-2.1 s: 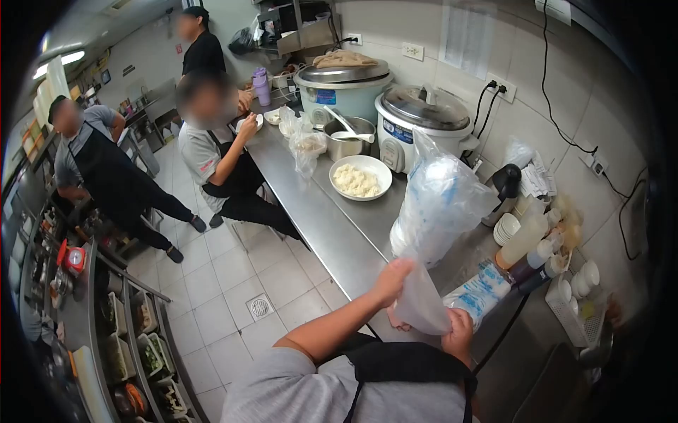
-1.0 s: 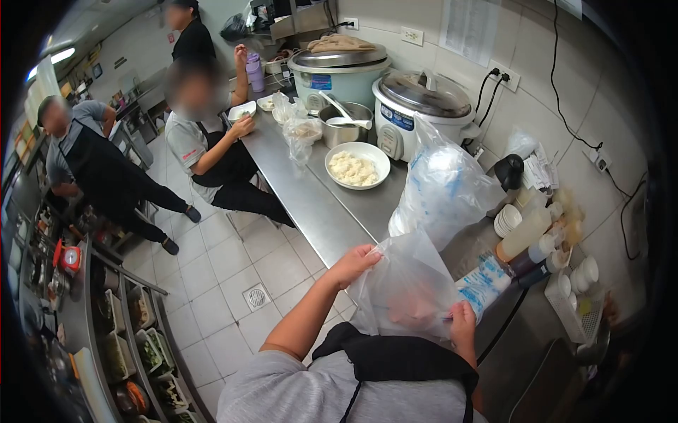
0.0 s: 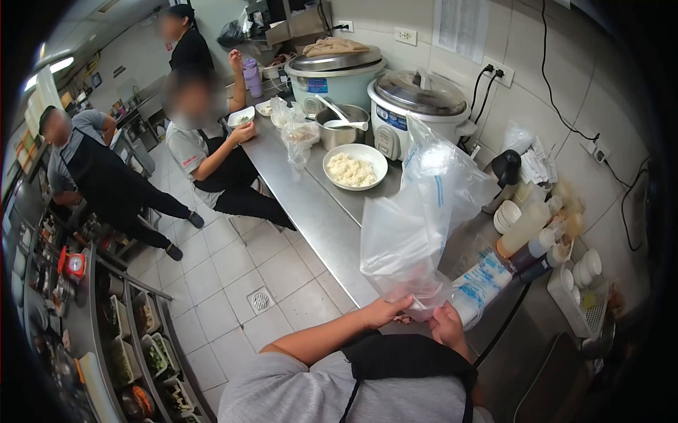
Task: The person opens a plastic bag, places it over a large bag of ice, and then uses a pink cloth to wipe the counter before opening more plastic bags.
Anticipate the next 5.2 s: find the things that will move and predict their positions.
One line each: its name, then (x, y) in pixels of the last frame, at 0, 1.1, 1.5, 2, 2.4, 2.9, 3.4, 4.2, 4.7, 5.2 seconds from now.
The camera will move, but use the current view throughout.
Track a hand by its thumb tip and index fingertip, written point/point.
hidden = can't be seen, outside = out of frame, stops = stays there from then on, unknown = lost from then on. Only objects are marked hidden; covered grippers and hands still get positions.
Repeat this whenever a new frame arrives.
translucent plastic bag: (403, 245) (410, 273) (398, 275) (400, 273) (402, 263) (409, 267) (392, 271) (370, 285) (354, 272) (362, 283)
left hand: (410, 297)/(417, 279) (402, 221)/(404, 210) (396, 216)/(391, 207) (396, 220)/(395, 212) (397, 220)/(396, 213) (420, 234)/(419, 226) (422, 253)/(424, 244) (427, 289)/(432, 282) (422, 288)/(428, 281) (422, 293)/(426, 286)
right hand: (438, 308)/(425, 295) (473, 323)/(466, 303) (458, 318)/(454, 307) (455, 320)/(450, 307) (448, 320)/(447, 302) (453, 318)/(449, 303) (454, 303)/(447, 294) (441, 302)/(430, 303) (471, 288)/(460, 291) (440, 303)/(437, 303)

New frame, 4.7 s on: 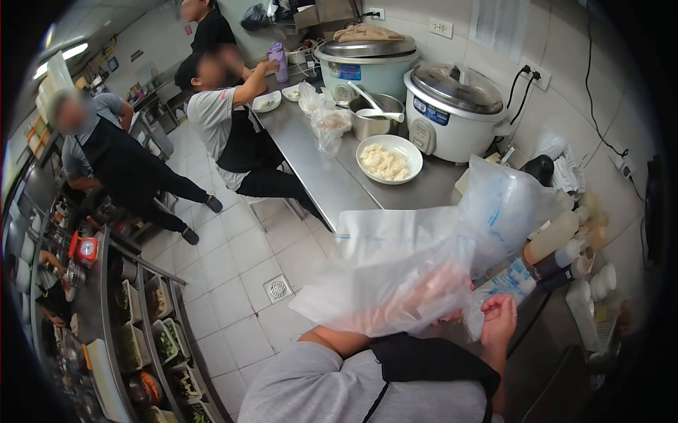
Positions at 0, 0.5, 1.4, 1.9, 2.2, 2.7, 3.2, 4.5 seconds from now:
translucent plastic bag: (390, 273) (398, 284) (457, 307) (441, 311) (529, 231) (497, 192) (493, 221) (492, 215)
left hand: (457, 293)/(462, 285) (457, 298)/(460, 290) (466, 268)/(474, 270) (458, 280)/(460, 281) (488, 164)/(512, 165) (473, 175)/(490, 178) (450, 221)/(464, 226) (438, 239)/(441, 240)
right hand: (507, 296)/(496, 299) (475, 309)/(471, 309) (546, 324)/(544, 318) (506, 333)/(505, 330) (609, 244)/(609, 228) (542, 188)/(526, 184) (504, 235)/(493, 229) (532, 175)/(547, 156)

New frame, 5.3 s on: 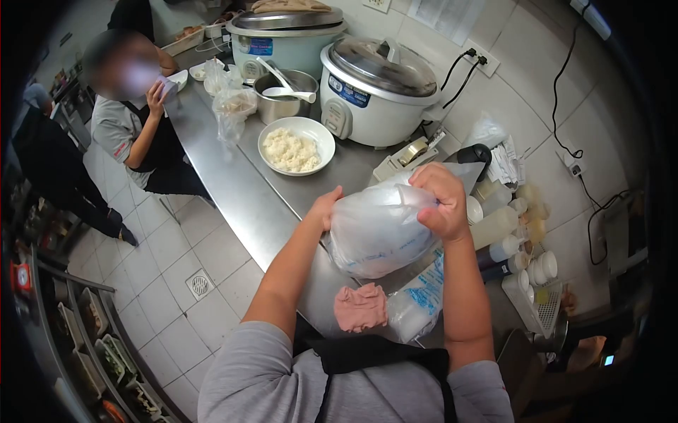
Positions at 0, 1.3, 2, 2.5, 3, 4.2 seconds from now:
translucent plastic bag: (383, 224) (386, 224) (389, 225) (378, 239) (384, 236) (393, 223)
left hand: (338, 188)/(345, 196) (341, 199)/(344, 207) (346, 244)/(346, 247) (332, 204)/(336, 208) (346, 246)/(343, 250) (343, 241)/(344, 241)
right hand: (417, 216)/(424, 194) (416, 196)/(434, 201) (434, 190)/(443, 184) (436, 209)/(442, 202) (433, 201)/(437, 193) (440, 199)/(451, 169)

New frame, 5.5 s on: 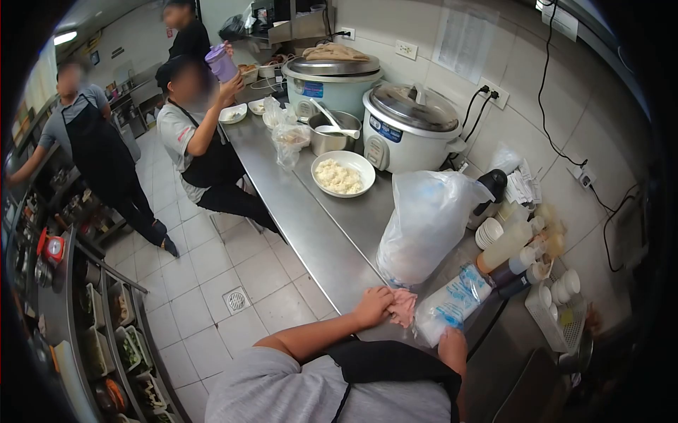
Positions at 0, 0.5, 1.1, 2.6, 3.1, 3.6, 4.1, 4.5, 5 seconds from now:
translucent plastic bag: hidden hidden hidden (372, 274) (349, 270) (316, 246) (318, 256) (351, 300) (358, 271)
left hand: (390, 311)/(394, 303) (397, 326)/(410, 305) (416, 338)/(428, 322) (370, 294)/(376, 284) (312, 238)/(338, 230) (279, 221)/(289, 212) (365, 319)/(375, 315) (353, 283)/(367, 275) (393, 310)/(384, 305)
right hand: (443, 337)/(446, 331) (437, 322)/(439, 319) (400, 348)/(402, 344) (379, 301)/(378, 304) (369, 341)/(373, 340) (391, 327)/(402, 304) (368, 340)/(378, 299) (377, 321)/(384, 326) (379, 312)/(387, 309)

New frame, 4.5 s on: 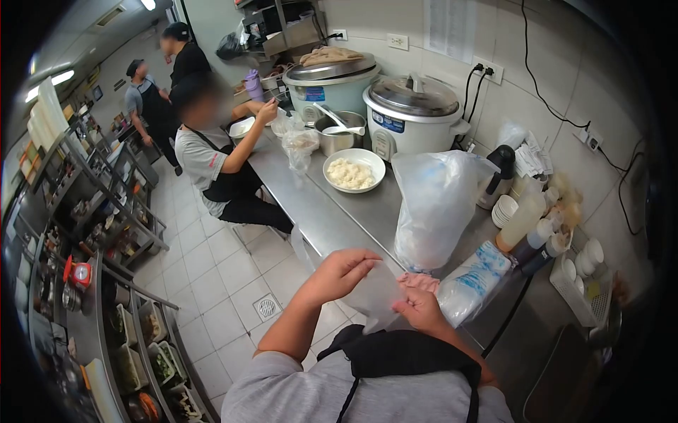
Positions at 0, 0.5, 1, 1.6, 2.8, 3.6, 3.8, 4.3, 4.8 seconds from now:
translucent plastic bag: (366, 286) (372, 258) (391, 255) (384, 261) (467, 186) (440, 209) (439, 212) stops
left hand: (364, 268)/(377, 259) (408, 293)/(400, 289) (390, 265)/(385, 269) (397, 299)/(404, 263) (423, 150)/(445, 153) (405, 223)/(414, 223) (404, 221)/(411, 218) (400, 199)/(407, 207) (402, 210)/(408, 219)
right hand: (394, 306)/(402, 310) (396, 296)/(403, 293) (425, 290)/(449, 261) (403, 300)/(393, 286) (509, 140)/(489, 130) (453, 218)/(450, 222) (453, 223)/(447, 226) (456, 219)/(448, 220) (456, 204)/(453, 205)

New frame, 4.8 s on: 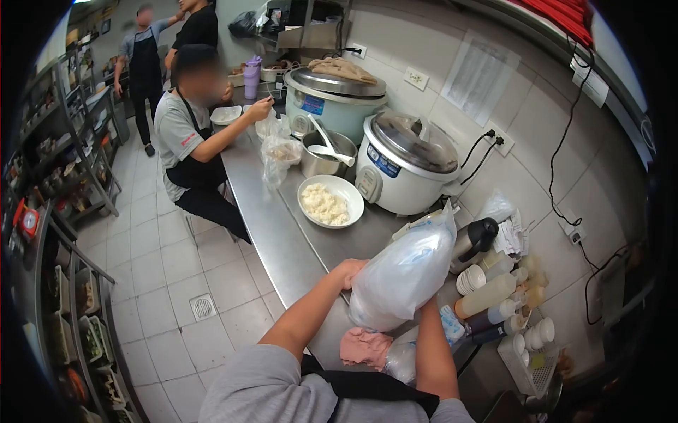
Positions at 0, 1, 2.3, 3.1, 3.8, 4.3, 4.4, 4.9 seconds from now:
translucent plastic bag: (405, 272) (392, 278) (390, 271) (397, 264) stops
blue-printed pack of plastic bags: (416, 347) (416, 347) (416, 347) (416, 347) (416, 347) (426, 344) (427, 346) (441, 350)
left hand: (373, 261)/(376, 271) (355, 247)/(364, 259) (358, 238)/(366, 250) (344, 280)/(343, 280) (360, 324)/(355, 329) (385, 378)/(384, 374) (386, 379)/(390, 372) (374, 318)/(374, 310)
right hand: (428, 266)/(424, 265) (410, 249)/(431, 252) (413, 270)/(431, 266) (368, 361)/(371, 346) (396, 371)/(404, 363) (408, 372)/(411, 372) (408, 372)/(412, 373) (377, 372)/(399, 356)

